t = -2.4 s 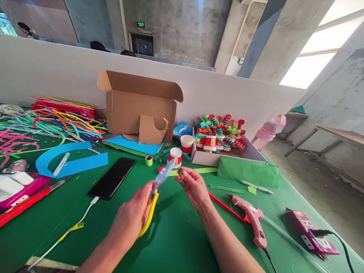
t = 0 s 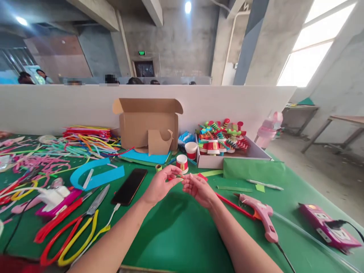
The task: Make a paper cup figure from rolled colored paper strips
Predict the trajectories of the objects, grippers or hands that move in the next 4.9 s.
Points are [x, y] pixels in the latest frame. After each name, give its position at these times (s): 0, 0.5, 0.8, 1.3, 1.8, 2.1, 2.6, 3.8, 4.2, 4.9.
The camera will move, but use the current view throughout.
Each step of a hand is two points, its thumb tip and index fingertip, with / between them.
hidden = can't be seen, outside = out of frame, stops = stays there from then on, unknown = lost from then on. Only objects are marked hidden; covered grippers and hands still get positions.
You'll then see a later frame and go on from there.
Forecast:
left hand: [182, 180]/[181, 175] [189, 177]/[190, 180] [189, 180]/[189, 172] [188, 178]/[190, 176] [186, 177]/[188, 174] [186, 178]/[188, 175] [186, 178]/[186, 170] [185, 176]/[184, 174] [184, 175]/[183, 172] [187, 180]/[188, 173]
right hand: [190, 173]/[184, 178] [190, 178]/[186, 181] [191, 176]/[189, 177] [190, 173]/[186, 177] [190, 175]/[188, 177] [190, 173]/[187, 177] [190, 173]/[190, 176] [190, 174]/[189, 176] [198, 165]/[191, 171] [188, 173]/[188, 177]

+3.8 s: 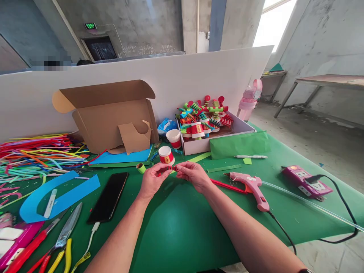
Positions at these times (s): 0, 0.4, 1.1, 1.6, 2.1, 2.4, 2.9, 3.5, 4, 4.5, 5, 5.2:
pink hot glue gun: [252, 184] [252, 184] [252, 184] [252, 184] [250, 187] [251, 184] [252, 170] [206, 168] [204, 168] stops
small red and green striped coil: [168, 168] [168, 167] [174, 170] [175, 168] [178, 176] [179, 174] [177, 175] [178, 175] [179, 176] stops
left hand: [172, 169]/[171, 166] [170, 168]/[169, 165] [175, 173]/[175, 165] [173, 171]/[173, 165] [177, 180]/[177, 171] [178, 178]/[178, 170] [176, 177]/[177, 170] [179, 180]/[181, 172] stops
right hand: [176, 166]/[176, 167] [185, 153]/[178, 162] [175, 165]/[176, 169] [177, 159]/[176, 167] [244, 183]/[253, 199] [256, 197]/[265, 207] [250, 180]/[241, 182] [199, 184]/[203, 186] [198, 185]/[202, 188] [198, 184]/[202, 188] [199, 183]/[199, 185] [199, 183]/[199, 186]

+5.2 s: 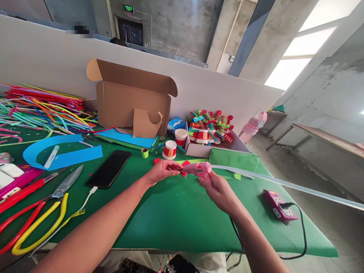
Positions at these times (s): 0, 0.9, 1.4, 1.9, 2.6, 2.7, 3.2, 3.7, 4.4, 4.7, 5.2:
pink hot glue gun: [201, 169] [203, 168] [202, 169] [202, 170] [201, 170] [201, 170] [201, 170] [205, 167] [254, 194] [243, 198] [245, 197]
small red and green striped coil: [181, 171] [180, 169] [180, 169] [180, 169] [180, 169] [180, 169] [180, 169] [180, 170] [181, 170] [183, 168] [179, 162]
left hand: [181, 174]/[183, 167] [181, 173]/[183, 167] [182, 173]/[183, 168] [181, 172]/[182, 167] [181, 172]/[182, 167] [181, 172]/[182, 167] [181, 172]/[182, 167] [180, 173]/[182, 167] [179, 171]/[181, 165] [180, 170]/[181, 164] [178, 162]/[180, 159]
right hand: [199, 177]/[197, 181] [202, 176]/[200, 179] [200, 177]/[198, 182] [200, 178]/[199, 182] [199, 178]/[199, 184] [199, 178]/[199, 184] [199, 178]/[199, 184] [201, 175]/[204, 182] [248, 196]/[250, 210] [240, 192]/[245, 202] [184, 155]/[178, 160]

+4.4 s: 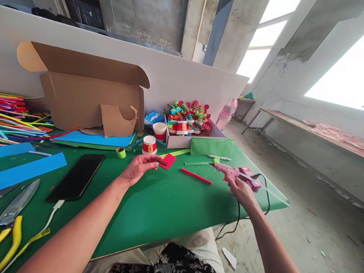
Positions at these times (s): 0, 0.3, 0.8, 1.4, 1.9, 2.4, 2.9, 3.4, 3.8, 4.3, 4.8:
pink hot glue gun: [230, 172] [222, 178] stops
small red and green striped coil: [162, 162] [163, 160] [159, 155] [160, 158] [161, 159] [160, 159] [160, 159] [162, 158] [161, 158] [164, 157] [159, 157]
left hand: [159, 165]/[161, 158] [161, 163]/[162, 157] [157, 155]/[159, 152] [159, 157]/[159, 155] [158, 156]/[159, 156] [158, 157]/[160, 155] [158, 156]/[161, 158] [155, 153]/[157, 154] [160, 157]/[162, 156] [157, 154]/[156, 150] [158, 157]/[160, 155]
right hand: [226, 175]/[228, 186] [219, 172]/[223, 180] [163, 147]/[158, 153] [161, 156]/[160, 155] [162, 154]/[163, 156] [161, 154]/[162, 156] [161, 155]/[161, 157] [163, 153]/[164, 155] [162, 155]/[163, 156] [164, 150]/[163, 156] [162, 151]/[160, 156]

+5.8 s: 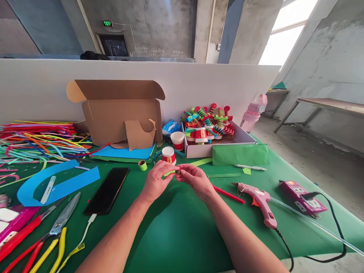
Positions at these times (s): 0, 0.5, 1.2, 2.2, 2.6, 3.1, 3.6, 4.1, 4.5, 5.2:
small red and green striped coil: [178, 171] [183, 167] [175, 168] [186, 164] [186, 165] [178, 169] [185, 164] [189, 163] [172, 174] [173, 175]
left hand: [175, 171]/[180, 167] [169, 165]/[171, 159] [175, 169]/[172, 162] [172, 167]/[168, 155] [172, 166]/[170, 160] [174, 168]/[174, 169] [172, 165]/[171, 171] [177, 173]/[174, 166] [180, 177]/[179, 174] [180, 179]/[177, 174]
right hand: [181, 170]/[178, 166] [180, 169]/[181, 166] [179, 170]/[180, 164] [188, 162]/[189, 164] [187, 160]/[187, 166] [182, 168]/[183, 170] [186, 162]/[188, 165] [190, 158]/[189, 164] [178, 171]/[178, 174] [254, 187]/[257, 194]

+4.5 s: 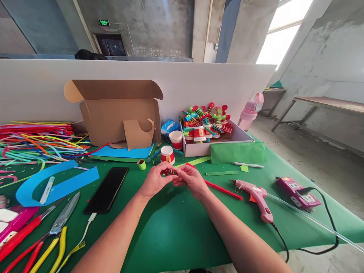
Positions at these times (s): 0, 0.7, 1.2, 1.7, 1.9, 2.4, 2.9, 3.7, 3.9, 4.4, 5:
pink hot glue gun: [255, 193] [255, 193] [261, 191] [218, 179] [208, 179] [207, 180] [204, 181] [204, 180] [204, 181] [204, 181] [207, 179]
left hand: [179, 175]/[178, 172] [179, 177]/[176, 172] [171, 171]/[170, 166] [169, 171]/[171, 167] [169, 171]/[171, 168] [173, 174]/[174, 170] stops
right hand: [176, 168]/[177, 172] [250, 183]/[253, 189] [258, 193]/[263, 201] [212, 184]/[213, 193] [198, 185]/[202, 194] [198, 186]/[197, 193] [196, 187]/[199, 199] [195, 187]/[205, 201] [195, 188]/[206, 203] [195, 188]/[206, 202] [197, 184]/[197, 196]

